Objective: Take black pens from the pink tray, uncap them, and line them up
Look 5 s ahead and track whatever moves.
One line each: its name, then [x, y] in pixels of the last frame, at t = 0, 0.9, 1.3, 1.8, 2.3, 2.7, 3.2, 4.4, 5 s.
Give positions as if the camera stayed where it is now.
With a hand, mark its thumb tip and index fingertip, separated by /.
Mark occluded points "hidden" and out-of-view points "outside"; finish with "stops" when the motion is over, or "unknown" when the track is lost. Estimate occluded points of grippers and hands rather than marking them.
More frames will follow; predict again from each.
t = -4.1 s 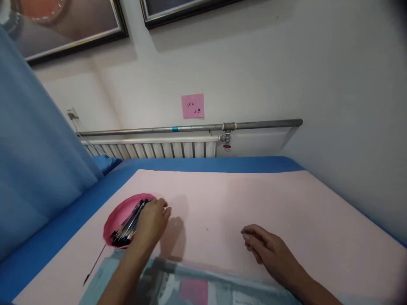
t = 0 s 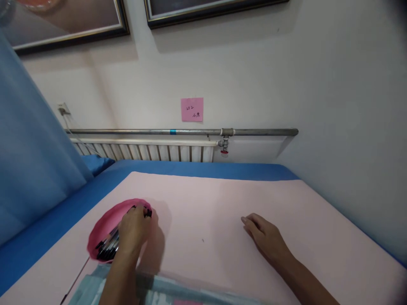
black pen: hidden [144, 208] [185, 234] [230, 257] [233, 249] [234, 249] [231, 246] [231, 251] [231, 254]
pen cap with black clip: hidden hidden hidden [244, 232] [260, 221] [266, 267] stops
left hand: [145, 215]/[147, 216] [149, 201]/[147, 201] [194, 207]/[190, 209] [236, 225]/[244, 234] [241, 238]/[242, 246] [241, 237]/[239, 249] [242, 237]/[236, 248] [241, 235]/[236, 248] [239, 235]/[236, 248]
right hand: [243, 218]/[250, 229] [243, 219]/[248, 230] [243, 219]/[243, 228] [241, 219]/[236, 224] [259, 215]/[255, 217] [251, 217]/[246, 221] [238, 226]/[240, 231] [237, 225]/[239, 231] [238, 224]/[238, 228]

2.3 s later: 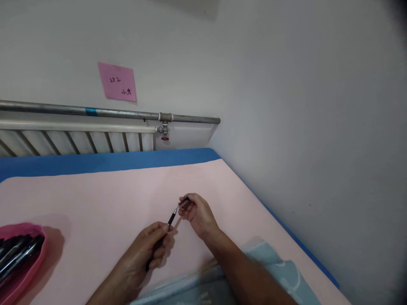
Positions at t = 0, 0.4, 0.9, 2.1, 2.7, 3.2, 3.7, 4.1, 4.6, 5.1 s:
black pen: [162, 240] [162, 239] [161, 236] [160, 242] [158, 246] [159, 243] [157, 248] stops
pen cap with black clip: [184, 203] [186, 247] stops
left hand: [170, 225]/[171, 232] [170, 224]/[168, 236] stops
right hand: [188, 195]/[185, 198] [182, 199]/[178, 205] [168, 213]/[171, 217] [166, 213]/[169, 218] [168, 212]/[168, 215] [167, 213]/[168, 216] [166, 213]/[167, 218] [166, 212]/[166, 215] [167, 212]/[167, 217] [184, 200]/[186, 199]

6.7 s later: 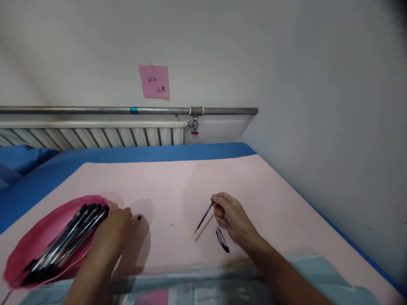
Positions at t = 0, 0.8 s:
thin ink refill: [204, 219] [153, 219]
left hand: [135, 215]/[132, 221] [152, 222]/[148, 233]
right hand: [212, 196]/[216, 202] [194, 213]/[195, 214]

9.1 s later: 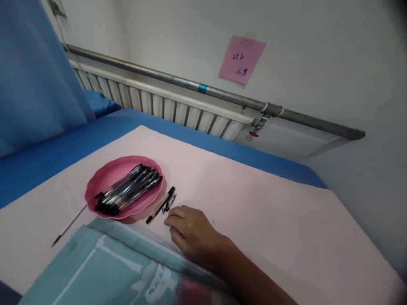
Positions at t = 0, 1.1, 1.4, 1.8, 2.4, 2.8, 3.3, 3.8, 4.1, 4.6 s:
pen cap with black clip: [170, 202] [170, 203] [169, 202] [168, 204] [168, 204] [168, 204] [169, 204] [173, 206] [189, 203] [184, 202]
right hand: [173, 230]/[166, 229] [179, 218]/[167, 210] [179, 218]/[167, 210] [185, 215]/[176, 214] [228, 239]/[219, 239] [229, 237]/[219, 238] [178, 210]/[169, 205] [184, 215]/[177, 210] [190, 213]/[183, 195] [188, 205]/[183, 196]

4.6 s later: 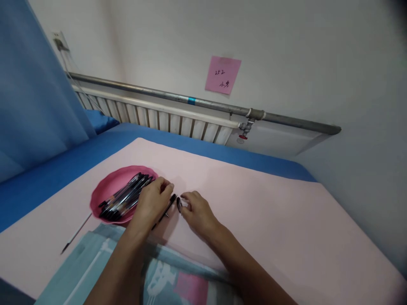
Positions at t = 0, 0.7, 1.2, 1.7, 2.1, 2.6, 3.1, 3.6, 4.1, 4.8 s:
pen cap with black clip: [181, 204] [177, 206] [174, 206] [172, 206] stops
black pen: hidden hidden hidden hidden hidden hidden hidden hidden [136, 186] [195, 208]
left hand: [172, 183]/[172, 189] [173, 185]/[173, 191] [173, 185]/[173, 192] [173, 186]/[174, 192] [170, 183]/[171, 189] [172, 185]/[171, 191] [172, 185]/[172, 192] [138, 173]/[139, 175] [141, 184]/[138, 184] [205, 195]/[201, 204]
right hand: [184, 206]/[179, 198] [181, 210]/[179, 211] [176, 211]/[171, 209] [171, 209]/[168, 205] [181, 216]/[173, 215] [175, 222]/[168, 221] [174, 224]/[166, 222] [188, 211]/[180, 211] [189, 212]/[182, 212] [208, 188]/[196, 189]

